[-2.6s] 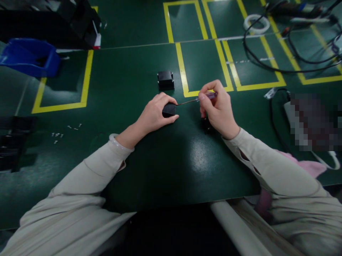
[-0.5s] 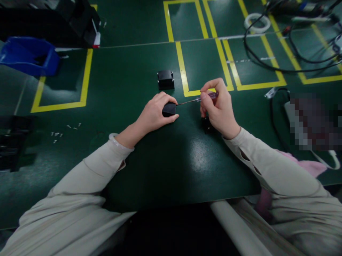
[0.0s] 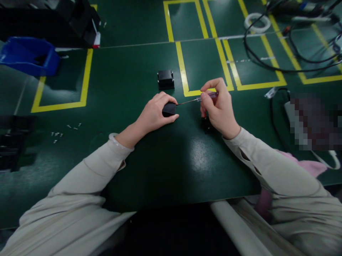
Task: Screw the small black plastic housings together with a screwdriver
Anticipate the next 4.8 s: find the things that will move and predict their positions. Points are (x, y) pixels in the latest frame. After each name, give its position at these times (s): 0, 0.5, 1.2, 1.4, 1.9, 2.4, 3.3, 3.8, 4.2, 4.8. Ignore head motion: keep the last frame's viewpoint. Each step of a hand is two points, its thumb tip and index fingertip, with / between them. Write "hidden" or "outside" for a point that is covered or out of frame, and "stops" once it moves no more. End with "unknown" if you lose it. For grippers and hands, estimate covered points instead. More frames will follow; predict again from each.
right hand: (201, 94)/(201, 92) (200, 94)/(201, 94) (198, 93)/(202, 96) (199, 92)/(202, 97) (199, 93)/(202, 98) (195, 86)/(199, 91) (195, 90)/(197, 92) (198, 88)/(199, 88) stops

